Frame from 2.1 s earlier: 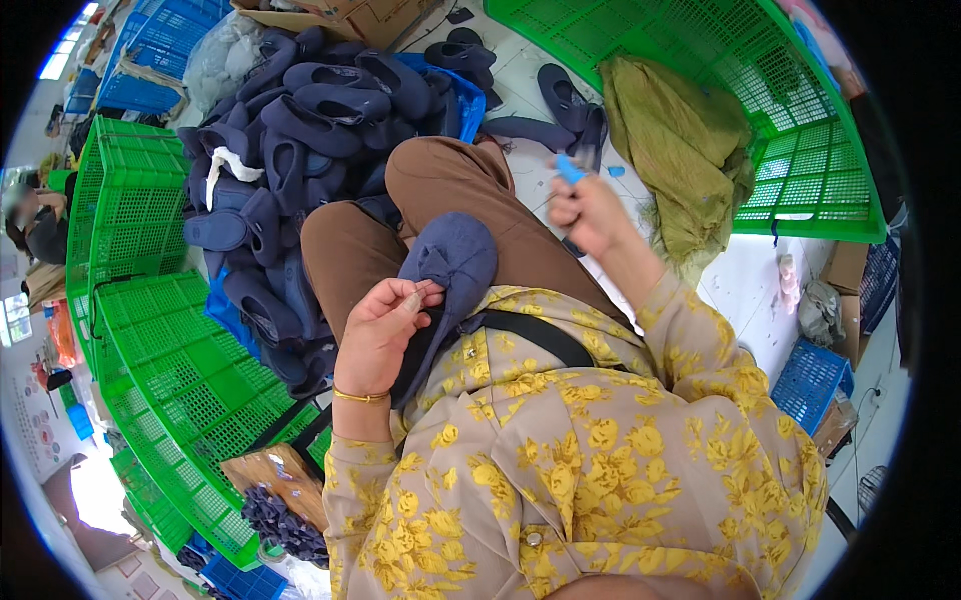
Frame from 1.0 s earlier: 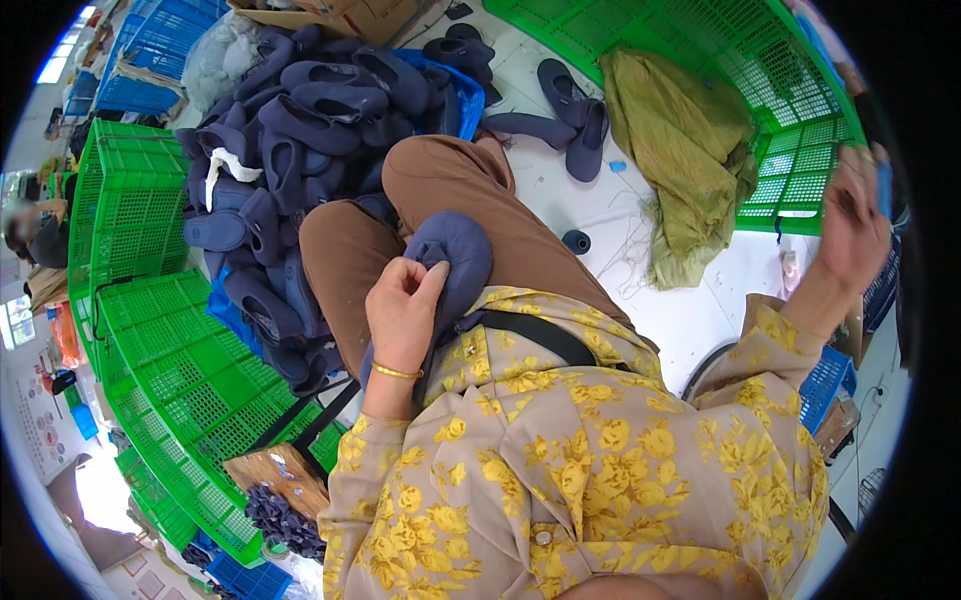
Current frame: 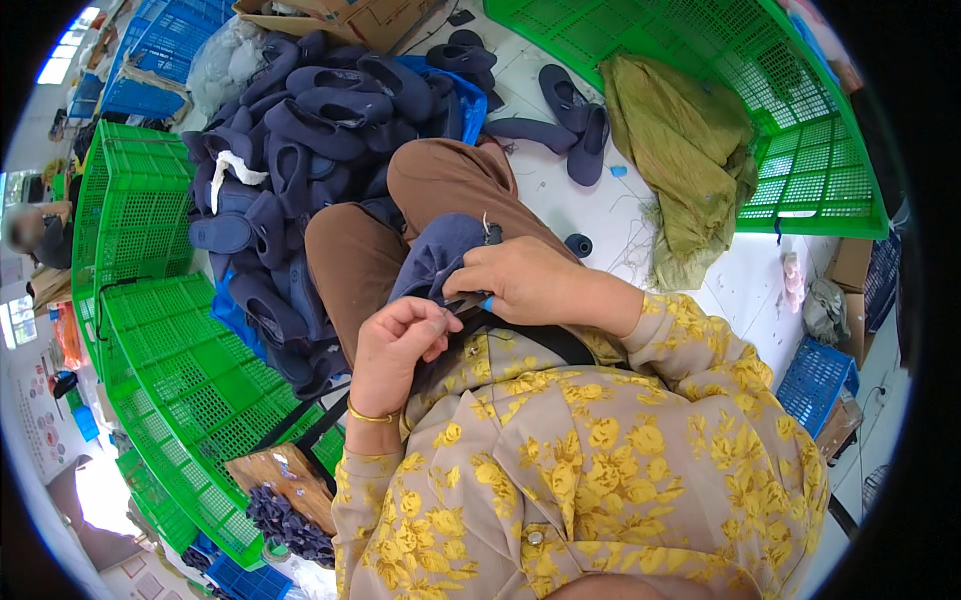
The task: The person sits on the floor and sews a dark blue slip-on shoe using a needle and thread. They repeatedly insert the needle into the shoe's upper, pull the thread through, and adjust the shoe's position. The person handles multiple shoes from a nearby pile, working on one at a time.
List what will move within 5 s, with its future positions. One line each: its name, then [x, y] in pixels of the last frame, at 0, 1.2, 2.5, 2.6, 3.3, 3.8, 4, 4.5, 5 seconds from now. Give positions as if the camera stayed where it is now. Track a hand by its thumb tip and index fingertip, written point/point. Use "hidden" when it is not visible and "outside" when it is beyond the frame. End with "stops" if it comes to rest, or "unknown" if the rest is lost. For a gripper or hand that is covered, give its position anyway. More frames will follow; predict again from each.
dark blue slip-on shoe: [431, 276] [431, 278] [425, 285] [425, 285] [445, 279] [447, 275] [450, 272] [451, 272] [445, 287]
black thread snips: [478, 288] [491, 275] [494, 287] [494, 282] [631, 160] [702, 175] [713, 175] [812, 167] [477, 276]
sewing needle with dark thread: [456, 313] [450, 301] [456, 303] [457, 300] [632, 112] [716, 125] [728, 118] [841, 126] hidden
left hand: [437, 317]/[445, 317] [436, 311]/[435, 311] [459, 320]/[460, 317] [460, 319]/[461, 316] [444, 288]/[443, 284] [442, 285]/[438, 284] [448, 281]/[447, 279] [448, 279]/[451, 273] [436, 278]/[440, 284]
right hand: [493, 294]/[454, 292] [483, 295]/[466, 291] [471, 301]/[463, 294] [470, 297]/[463, 290] [644, 121]/[631, 118] [721, 137]/[710, 126] [733, 132]/[722, 117] [832, 129]/[824, 112] [494, 288]/[490, 270]

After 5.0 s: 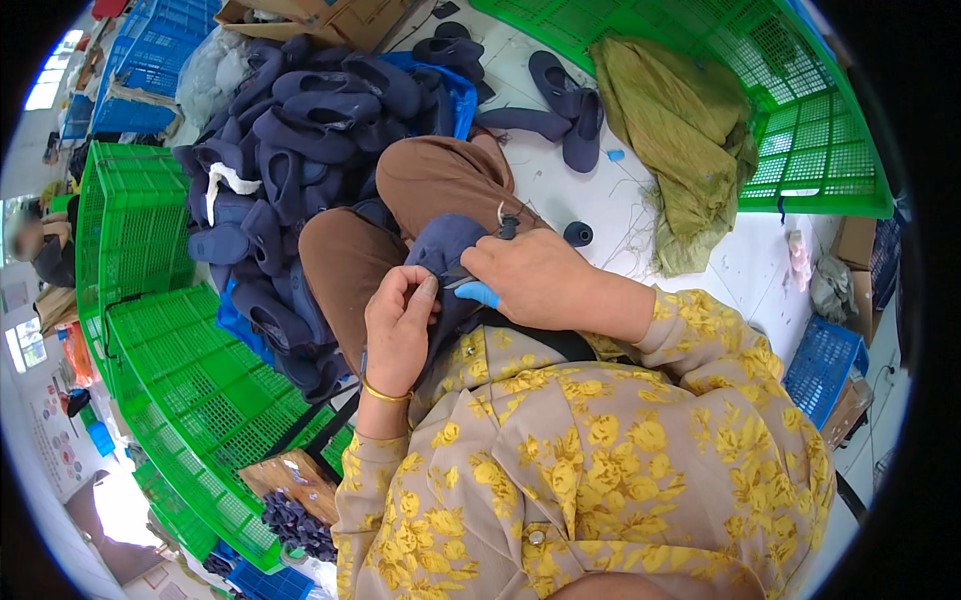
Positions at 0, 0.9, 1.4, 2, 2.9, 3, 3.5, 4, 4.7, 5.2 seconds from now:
dark blue slip-on shoe: [440, 288] [423, 312] [353, 306] [163, 510] hidden hidden hidden hidden hidden hidden
dark blue slip-on shoe: hidden hidden hidden [340, 378] [379, 316] [357, 307] [409, 278] [421, 293] [411, 286] [411, 286]
dark blue fabric bow: hidden hidden hidden hidden hidden hidden hidden hidden [285, 503] [422, 364]
black thread snips: [471, 276] [462, 278] [495, 239] [524, 161] [531, 177] [525, 179] [568, 150] [568, 165] [567, 188] [469, 355]
left hand: [430, 280]/[434, 285] [389, 312]/[374, 291] [330, 339]/[323, 347] [200, 449]/[199, 446] [392, 319]/[379, 330] [362, 303]/[358, 321] [434, 272]/[421, 265] [447, 314]/[443, 297] [291, 493]/[297, 501] [408, 398]/[405, 378]
right hand: [489, 287]/[484, 269] [475, 281]/[442, 269] [473, 254]/[470, 249] [497, 176]/[497, 170] [513, 181]/[511, 174] [505, 184]/[501, 176] [537, 153]/[538, 147] [786, 90]/[779, 88] [552, 197]/[539, 188] [453, 384]/[422, 350]

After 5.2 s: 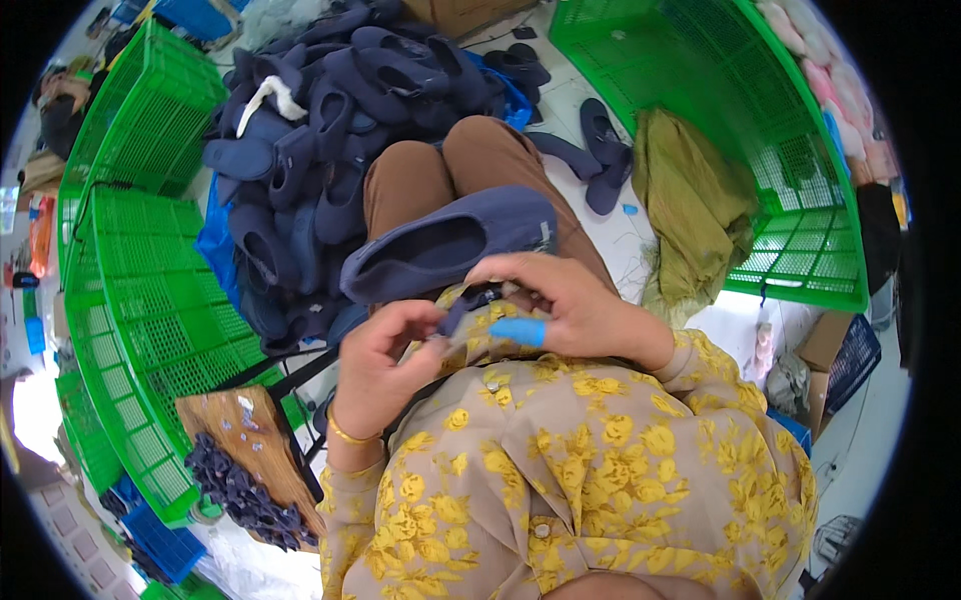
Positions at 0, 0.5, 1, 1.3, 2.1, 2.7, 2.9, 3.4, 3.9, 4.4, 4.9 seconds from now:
dark blue fabric bow: [468, 303] [477, 294] [474, 328] [472, 341] [483, 353] [490, 361] [492, 353] [492, 353] [489, 347] [491, 342] [478, 331]
black thread snips: [526, 300] [529, 294] [540, 306] [540, 323] [541, 351] [536, 341] [543, 334] [539, 337] [535, 330] [514, 332] [505, 323]
sewing needle with dark thread: hidden hidden [491, 307] [486, 325] [492, 341] [493, 351] [495, 342] [495, 341] [493, 335] [486, 328] hidden
left hand: [434, 340]/[438, 318] [464, 307]/[468, 291] [465, 335]/[468, 305] [466, 345]/[466, 320] [469, 356]/[470, 346] [479, 362]/[482, 349] [480, 356]/[484, 339] [484, 358]/[484, 339] [483, 348]/[484, 330] [484, 341]/[483, 328] [474, 336]/[476, 324]
right hand: [501, 327]/[480, 285] [507, 309]/[504, 287] [532, 309]/[513, 296] [543, 325]/[503, 311] [556, 346]/[505, 334] [552, 340]/[503, 342] [551, 335]/[508, 336] [541, 336]/[504, 338] [545, 336]/[503, 328] [527, 337]/[498, 323] [499, 342]/[494, 315]

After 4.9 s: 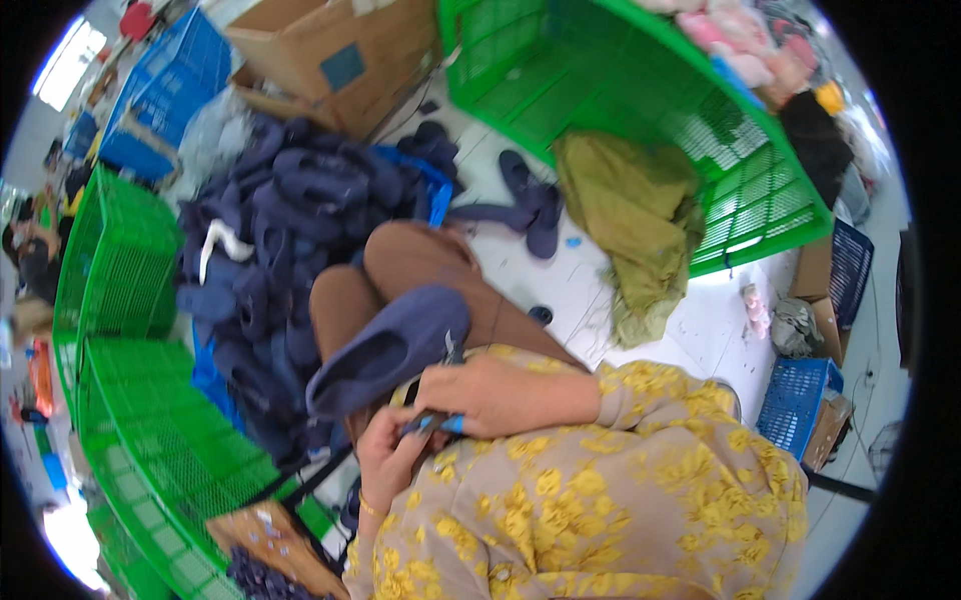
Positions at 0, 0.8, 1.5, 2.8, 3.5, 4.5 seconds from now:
dark blue fabric bow: [422, 426] [419, 423] [416, 415] [443, 362] [423, 345] [422, 344]
black thread snips: [440, 415] [446, 366] [455, 365] [476, 366] [465, 333] [455, 339]
left hand: [423, 430]/[422, 419] [417, 420]/[413, 416] [419, 409]/[418, 401] [392, 362]/[401, 368] [404, 358]/[413, 355] [421, 337]/[417, 356]
right hand: [439, 432]/[428, 411] [449, 413]/[432, 410] [452, 404]/[426, 408] [472, 363]/[460, 349] [439, 343]/[437, 343] [440, 349]/[443, 341]

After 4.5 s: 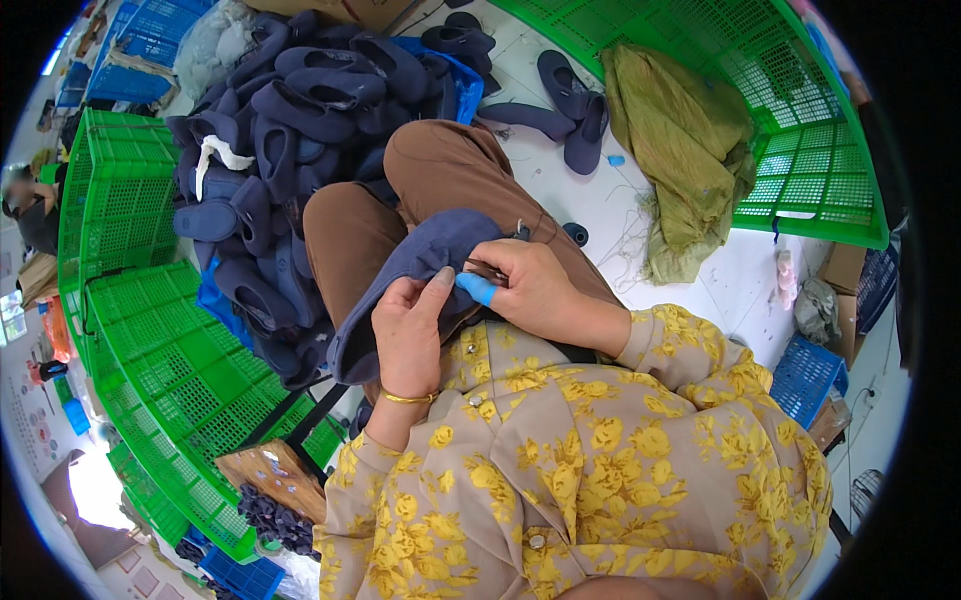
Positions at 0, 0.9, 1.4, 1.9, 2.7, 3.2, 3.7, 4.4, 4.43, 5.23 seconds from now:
dark blue slip-on shoe: [411, 285] [390, 291] [400, 294] [403, 292] [404, 292] [405, 293] [408, 294] [409, 303] stops
dark blue fabric bow: [447, 277] [402, 307] [410, 308] [416, 306] [418, 309] [422, 311] [432, 313] [437, 313] [436, 313] [417, 326]
black thread snips: [488, 271] [730, 494] [553, 282] [476, 309] [467, 309] [467, 310] [476, 293] [512, 231] [503, 246] [602, 145]
sewing needle with dark thread: hidden hidden [493, 292] [434, 306] [431, 306] [433, 308] [443, 294] [451, 228] [443, 245] [590, 81]
left hand: [447, 269]/[441, 291] [395, 311]/[400, 280] [403, 312]/[407, 283] [409, 315]/[408, 289] [409, 320]/[413, 293] [415, 320]/[417, 296] [426, 318]/[436, 295] [439, 317]/[439, 300] [438, 319]/[439, 301] [412, 328]/[416, 307]
right hand: [469, 283]/[473, 273] [749, 575]/outside [505, 302]/[499, 288] [464, 320]/[451, 312] [466, 315]/[445, 305] [465, 318]/[451, 300] [458, 316]/[452, 282] [464, 239]/[457, 224] [464, 250]/[454, 234] [619, 93]/[607, 100]

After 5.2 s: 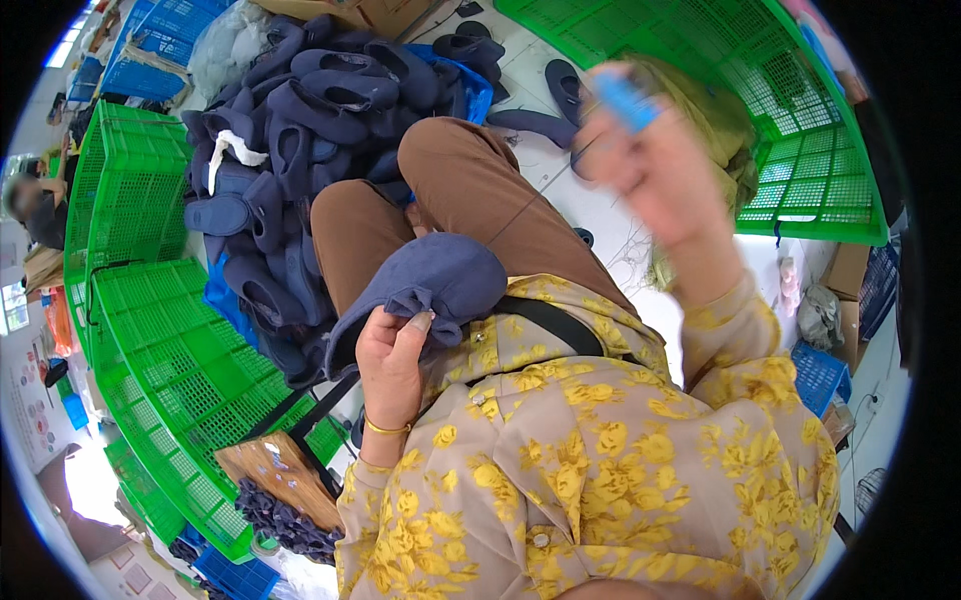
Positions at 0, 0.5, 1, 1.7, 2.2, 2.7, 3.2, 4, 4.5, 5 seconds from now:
dark blue fabric bow: [426, 313] [448, 319] [451, 315] [456, 304] [466, 298] [477, 303] [479, 303] [472, 297] hidden hidden
black thread snips: [604, 135] [642, 184] [512, 297] [511, 275] [503, 269] [509, 294] [509, 291] [471, 292] [450, 306] [478, 290]
sewing needle with dark thread: [592, 76] [601, 159] [463, 309] [469, 307] [467, 306] [478, 296] [480, 294] hidden hidden hidden
left hand: [422, 316]/[426, 295] [439, 318]/[447, 302] [444, 315]/[449, 308] [459, 316]/[447, 319] [462, 319]/[451, 317] [456, 308]/[457, 306] stops
right hand: [618, 86]/[607, 93] [627, 163]/[613, 149] [513, 319]/[485, 303] [504, 324]/[503, 316] [498, 318]/[494, 310] [517, 294]/[481, 289] [517, 289]/[485, 288] [477, 290]/[451, 251] [468, 311]/[451, 300] [468, 317]/[455, 314]

